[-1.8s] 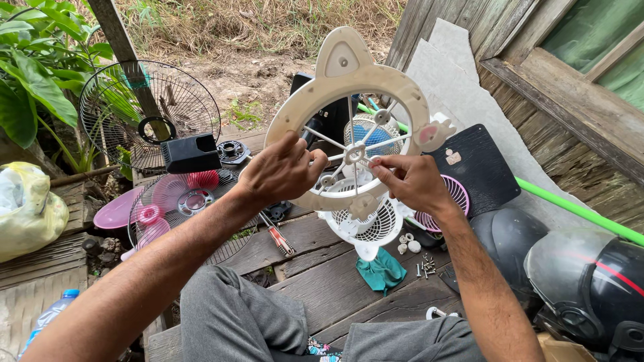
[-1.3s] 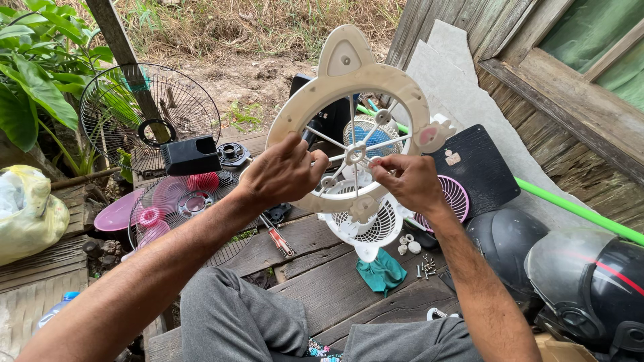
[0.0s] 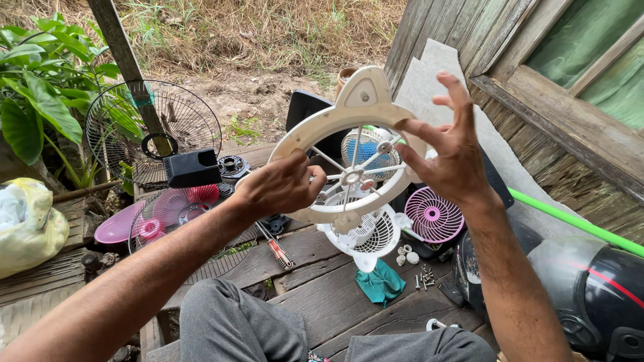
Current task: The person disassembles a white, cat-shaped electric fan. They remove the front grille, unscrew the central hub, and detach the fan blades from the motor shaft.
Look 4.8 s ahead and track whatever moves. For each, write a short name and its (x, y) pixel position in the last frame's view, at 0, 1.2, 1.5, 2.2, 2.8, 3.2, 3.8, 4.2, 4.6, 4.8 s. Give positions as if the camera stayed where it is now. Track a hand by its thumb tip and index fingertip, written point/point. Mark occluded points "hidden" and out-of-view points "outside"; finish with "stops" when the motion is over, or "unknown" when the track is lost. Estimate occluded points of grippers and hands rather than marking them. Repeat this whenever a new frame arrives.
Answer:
white cat-shaped fan grille frame: (347, 164) (345, 166) (347, 169) (346, 168) (344, 163) (336, 168) (284, 174) (223, 180) (168, 192) (151, 199)
screwdriver with stars-and-stripes handle: (279, 251) (279, 251) (279, 251) (279, 251) (279, 251) (279, 251) (279, 251) (279, 251) (279, 251) (274, 265)
small red round cap: (366, 186) (360, 186) (359, 188) (358, 189) (355, 185) (351, 194) (301, 196) (239, 202) (192, 206) (179, 212)
left hand: (310, 172)/(303, 175) (308, 169)/(294, 179) (308, 172)/(295, 178) (307, 172)/(296, 177) (305, 169)/(293, 178) (299, 178)/(294, 170) (299, 197)/(275, 174) (235, 194)/(219, 190) (186, 202)/(167, 201) (172, 208)/(153, 207)
right hand: (393, 146)/(401, 127) (388, 156)/(382, 140) (386, 159)/(382, 144) (383, 160)/(383, 147) (380, 149)/(383, 138) (369, 154)/(370, 144) (309, 168)/(304, 157) (273, 173)/(268, 166) (261, 207)/(261, 206) (252, 243)/(258, 239)

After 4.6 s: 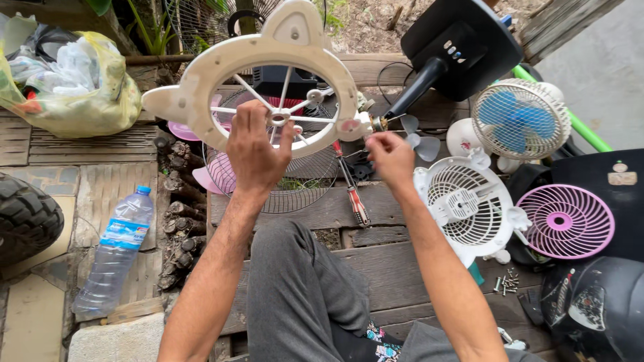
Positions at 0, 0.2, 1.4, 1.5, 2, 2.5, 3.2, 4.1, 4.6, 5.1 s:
white cat-shaped fan grille frame: (274, 103) (251, 104) (308, 122) (324, 124) (416, 146) (475, 166) (518, 181) (529, 183) (530, 181) (512, 198)
screwdriver with stars-and-stripes handle: (356, 203) (356, 207) (388, 170) (407, 184) (477, 265) (504, 266) (635, 354) (623, 345) (627, 342) (624, 334)
small red round cap: (298, 130) (281, 131) (331, 143) (345, 142) (402, 162) (475, 187) (476, 200) (483, 204) (485, 205) (472, 211)
small black round cap: hidden hidden hidden hidden hidden hidden (505, 134) (515, 136) (509, 136) (505, 150)
left hand: (292, 122)/(271, 114) (273, 123)/(252, 116) (316, 133)/(309, 134) (331, 133)/(327, 138) (412, 143)/(416, 152) (467, 174)/(475, 177) (464, 200)/(444, 194) (477, 200)/(448, 200) (477, 205)/(448, 206) (466, 209)/(441, 210)
right hand: (368, 143)/(367, 141) (338, 174)/(345, 170) (383, 162)/(382, 146) (400, 161)/(393, 147) (450, 195)/(439, 185) (448, 225)/(470, 196) (511, 242)/(515, 229) (498, 236)/(510, 220) (508, 236)/(520, 218) (498, 231)/(490, 213)

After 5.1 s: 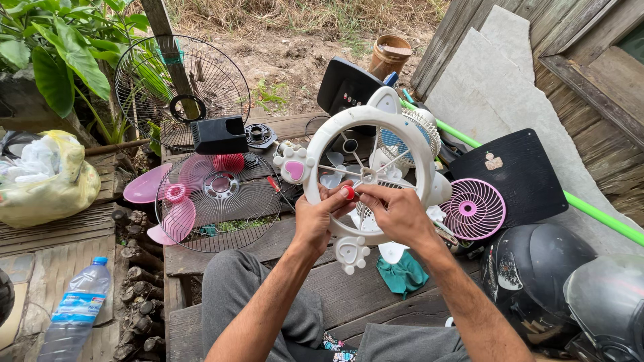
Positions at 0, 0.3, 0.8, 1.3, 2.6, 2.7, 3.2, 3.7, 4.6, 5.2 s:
white cat-shaped fan grille frame: (367, 175) (366, 171) (363, 179) (362, 178) (354, 175) (353, 175) (356, 182) (355, 181) (355, 197) (374, 184)
screwdriver with stars-and-stripes handle: (441, 233) (435, 222) (430, 226) (425, 230) (410, 233) (410, 232) (419, 219) (415, 230) (420, 228) (443, 243)
small red round cap: (347, 192) (346, 190) (344, 195) (341, 193) (334, 192) (335, 192) (335, 197) (333, 195) (345, 182) (403, 170)
small black round cap: (350, 145) (346, 144) (347, 149) (342, 148) (339, 147) (338, 147) (342, 153) (341, 152) (341, 163) (363, 155)
left hand: (342, 191)/(327, 198) (340, 188)/(325, 195) (338, 193)/(324, 198) (334, 191)/(322, 198) (327, 187)/(317, 194) (328, 189)/(316, 195) (332, 200)/(315, 200) (332, 199)/(314, 200) (327, 201)/(322, 202) (346, 197)/(339, 201)
right hand: (360, 197)/(356, 188) (360, 200)/(358, 187) (354, 199)/(353, 194) (360, 203)/(340, 183) (347, 199)/(337, 182) (343, 198)/(339, 181) (346, 202)/(351, 199) (343, 203)/(345, 196) (362, 194)/(347, 174) (406, 178)/(403, 167)

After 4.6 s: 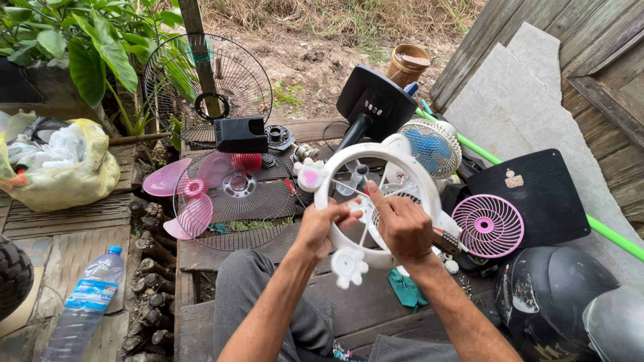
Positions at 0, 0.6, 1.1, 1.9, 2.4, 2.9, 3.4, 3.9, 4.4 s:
white cat-shaped fan grille frame: (374, 204) (394, 193) (410, 219) (429, 217) (431, 214) (444, 216) (462, 215) (467, 216) (469, 219)
screwdriver with stars-and-stripes handle: (442, 239) (463, 257) (503, 323) (493, 329) (504, 316) (521, 297) (547, 267) (554, 256) (557, 256)
small red round cap: (367, 189) (425, 180) (481, 253) (454, 276) (452, 268) stops
small black round cap: (362, 170) (385, 163) (407, 192) (426, 194) (428, 193) (442, 193) (461, 187) stops
small black round cap: hidden (408, 227) (422, 252) (439, 246) (441, 245) (452, 252) (471, 255) (476, 253) (476, 257)
left hand: (346, 207)/(341, 207) (365, 204)/(358, 207) (386, 226)/(376, 228) (409, 221)/(401, 222) (410, 220)/(406, 221) (418, 221)/(410, 220) (431, 219)/(420, 220) (434, 214)/(422, 217) (433, 214)/(431, 215)
right hand: (383, 202)/(371, 181) (428, 189)/(425, 178) (486, 256)/(479, 253) (455, 276)/(453, 273) (466, 265)/(464, 264) (489, 226)/(484, 220) (474, 200)/(474, 187) stops

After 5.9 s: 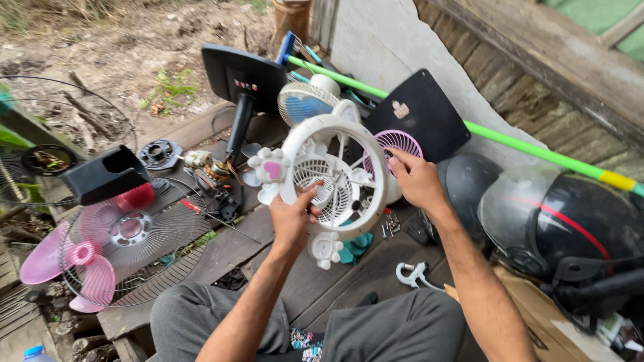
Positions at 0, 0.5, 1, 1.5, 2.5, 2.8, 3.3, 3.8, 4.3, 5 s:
white cat-shaped fan grille frame: (335, 173) (332, 175) (335, 175) (335, 176) (348, 156) (347, 147) (337, 139) (325, 138) (340, 144) (355, 150)
screwdriver with stars-and-stripes handle: (428, 220) hidden hidden hidden (463, 246) (451, 252) (428, 243) (437, 220) (432, 234) (434, 232)
small black round cap: (387, 154) (385, 204) (390, 213) hidden hidden hidden hidden hidden hidden hidden
small black round cap: (356, 205) (350, 202) (354, 201) (355, 202) (375, 187) (378, 177) (371, 162) (360, 162) (375, 168) hidden
left hand: (312, 190)/(305, 195) (314, 189)/(306, 194) (320, 189)/(311, 194) (318, 190)/(309, 194) (328, 178)/(318, 186) (336, 178)/(326, 191) (333, 173)/(330, 181) (324, 171)/(324, 166) (327, 174)/(319, 183) (340, 181)/(336, 183)
right hand: (394, 161)/(390, 150) (393, 209)/(391, 204) (393, 219)/(392, 210) (392, 205)/(391, 197) (384, 203)/(383, 186) (381, 191)/(383, 169) (374, 176)/(375, 149) (382, 174)/(363, 146) (370, 176)/(379, 157) (372, 189)/(385, 175)

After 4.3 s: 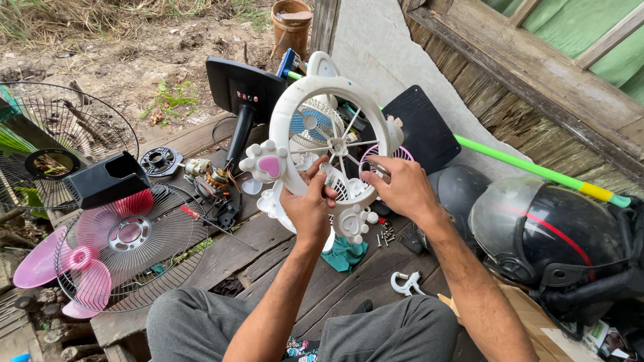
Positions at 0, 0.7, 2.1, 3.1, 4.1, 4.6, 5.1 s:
white cat-shaped fan grille frame: (333, 144) (347, 149) (338, 167) (337, 165) (341, 170) (351, 170) (319, 173)
screwdriver with stars-and-stripes handle: (419, 229) (421, 229) (460, 188) (454, 199) (455, 217) (445, 231) (423, 241)
small black round cap: (365, 167) hidden (357, 199) (357, 196) (358, 198) (368, 187) (382, 191)
left hand: (320, 171)/(313, 180) (333, 178)/(329, 180) (306, 175)/(295, 174) (305, 175)/(291, 176) (312, 177)/(307, 175) (322, 182)/(322, 178) (298, 183)/(289, 184)
right hand: (361, 175)/(369, 158) (363, 188)/(375, 176) (377, 201)/(376, 195) (373, 200)/(369, 192) (378, 203)/(356, 189) (373, 191)/(367, 181) (388, 193)/(383, 192)

